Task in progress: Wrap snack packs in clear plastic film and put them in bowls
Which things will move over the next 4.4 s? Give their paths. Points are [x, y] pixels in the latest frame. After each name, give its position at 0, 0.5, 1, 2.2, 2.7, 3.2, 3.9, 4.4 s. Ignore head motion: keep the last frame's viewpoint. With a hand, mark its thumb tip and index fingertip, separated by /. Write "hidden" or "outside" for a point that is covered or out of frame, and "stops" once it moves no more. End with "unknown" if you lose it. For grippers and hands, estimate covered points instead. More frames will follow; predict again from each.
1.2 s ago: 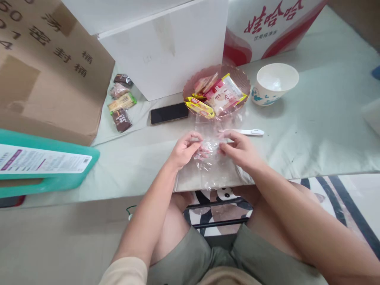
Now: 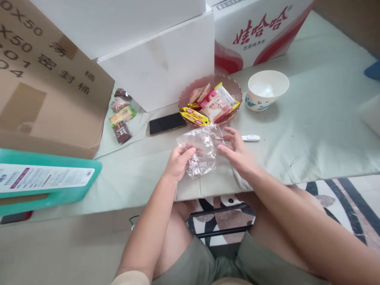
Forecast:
clear plastic film: [201, 150] [198, 156] [202, 155] [209, 151] [201, 147] [210, 161] [280, 72] [276, 78]
left hand: [199, 148]/[196, 149] [200, 154]/[195, 158] [191, 145]/[190, 147] [200, 154]/[195, 147] [204, 148]/[203, 147] [209, 153]/[205, 153] [268, 75]/[276, 69] [260, 95]/[264, 97]
right hand: [217, 143]/[222, 133] [208, 145]/[212, 146] [209, 148]/[214, 143] [214, 152]/[217, 142] [210, 154]/[214, 153] [218, 153]/[217, 152] [229, 134]/[229, 142] [236, 128]/[239, 137]

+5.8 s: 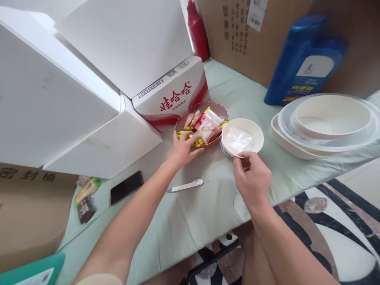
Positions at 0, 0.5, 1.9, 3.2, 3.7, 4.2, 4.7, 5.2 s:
clear plastic film: [239, 140] [235, 140] hidden hidden hidden [230, 76] stops
white paper bowl with blue print: [242, 139] [238, 144] [230, 80] stops
pink scalloped bowl of snack packs: [202, 126] [235, 81] [219, 67] stops
white paper bowl with blue print: hidden [330, 113] [330, 113] [330, 113] [330, 113] [330, 113] [334, 105] [353, 95]
yellow and green snack pack: [88, 190] [88, 190] [88, 190] [88, 204] [82, 199] stops
pale pink snack pack: [83, 180] [83, 180] [83, 180] [80, 195] [78, 191] stops
left hand: [202, 149]/[202, 139] [240, 100]/[235, 93] [136, 212]/[139, 217] [96, 235]/[90, 249] [104, 226]/[96, 240] [210, 156]/[200, 173] [300, 125]/[303, 132] [320, 112]/[310, 120]
right hand: [236, 158]/[235, 158] [238, 158]/[235, 158] [187, 165]/[191, 157] [72, 202]/[84, 187] [128, 208]/[134, 207] [222, 163]/[221, 167] [246, 159]/[247, 163] [241, 156]/[242, 163]

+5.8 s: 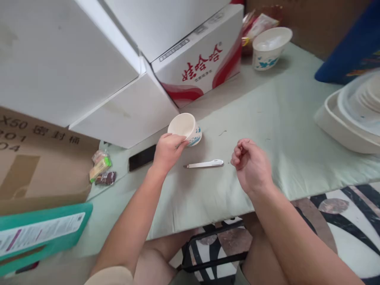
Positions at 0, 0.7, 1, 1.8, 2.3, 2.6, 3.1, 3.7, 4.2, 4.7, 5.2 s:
white paper bowl with blue print: [185, 130] [186, 126] [186, 126] [186, 126] [186, 126] [186, 126] [186, 126] [186, 126] [210, 131] stops
stack of white paper bowls: [368, 97] outside outside hidden hidden outside outside hidden hidden hidden hidden
clear plastic bowl: [360, 105] [360, 105] [360, 105] outside outside [326, 40] [236, 78] [159, 155] [171, 144] [168, 145] [168, 145]
bunch of dark brown snack packs: [106, 179] [106, 179] [106, 179] [106, 179] [106, 179] [106, 179] [106, 179] [106, 179] [106, 179] [106, 179] [113, 183]
clear plastic film: [106, 179] [106, 179] [106, 179] [106, 179] [106, 179] [106, 179] [106, 179] [106, 179] [106, 179] [106, 179] [112, 183]
left hand: [187, 141]/[188, 145] outside outside [377, 123]/[375, 126] outside [327, 64]/[334, 72] [222, 105]/[235, 104] [144, 183]/[153, 180] [158, 168]/[169, 165] [101, 194]/[103, 205] [84, 203]/[86, 215]
right hand: [241, 144]/[241, 147] [288, 127]/[287, 136] [376, 111]/[349, 110] unknown

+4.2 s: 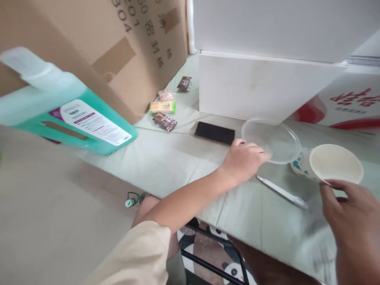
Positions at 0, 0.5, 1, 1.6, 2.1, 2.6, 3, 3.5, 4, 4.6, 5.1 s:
white paper bowl with blue print: [330, 166] [320, 160] stops
bunch of dark brown snack packs: [164, 121] [164, 121] [170, 125] [232, 162] [233, 161] [236, 165] [224, 154] [231, 157] [230, 168] [235, 181] [242, 182]
clear plastic film: [164, 121] [164, 121] [169, 125] [234, 159] [234, 159] [237, 163] [223, 152] [230, 155] [233, 170] [238, 176] [233, 172]
white utility knife: [283, 192] [283, 192] [283, 192] [283, 192] [273, 179] [248, 178] [275, 185] [294, 197] stops
left hand: [254, 157]/[266, 163] [182, 133]/[179, 144] [153, 125]/[149, 138] [235, 164]/[230, 151] [231, 162]/[229, 149] [234, 168]/[229, 155] [217, 156]/[216, 145] [230, 163]/[229, 163] [223, 162]/[226, 155] [208, 154]/[205, 145] [213, 149]/[210, 153]
right hand: [321, 185]/[317, 182] [215, 147]/[218, 143] [172, 133]/[174, 123] [255, 178]/[251, 172] [269, 184]/[264, 178] [246, 180]/[239, 179] [271, 187]/[268, 185] [265, 185]/[263, 174] [248, 191]/[242, 190] [280, 188]/[274, 190] [288, 189]/[283, 181]

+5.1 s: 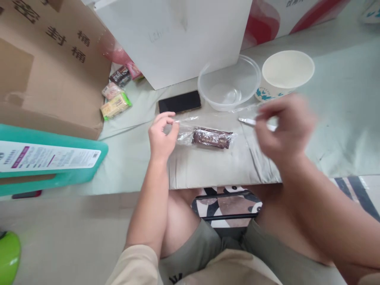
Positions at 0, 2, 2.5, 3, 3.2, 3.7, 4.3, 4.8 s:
bunch of dark brown snack packs: [212, 138] hidden [221, 88] [224, 88] stops
clear plastic film: [207, 133] hidden [205, 145] [211, 140] [208, 142] [220, 143] [227, 147] [227, 151]

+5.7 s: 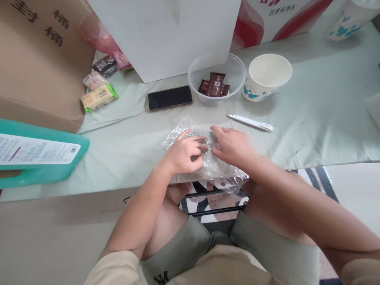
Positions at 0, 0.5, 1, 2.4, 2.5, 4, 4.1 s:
clear plastic film: [208, 154] [205, 149] [208, 135] [212, 137] [211, 135] [218, 133] [218, 130]
left hand: [199, 160]/[198, 168] [177, 126]/[173, 125] [194, 126]/[182, 114] [199, 122]/[197, 123] [203, 129]/[200, 128] [217, 133]/[216, 130] [221, 129]/[219, 128]
right hand: [217, 145]/[214, 134] [215, 141]/[217, 142] [218, 121]/[229, 106] [220, 129]/[226, 131] [220, 128]/[223, 125] [228, 128]/[223, 125] [230, 126]/[228, 115]

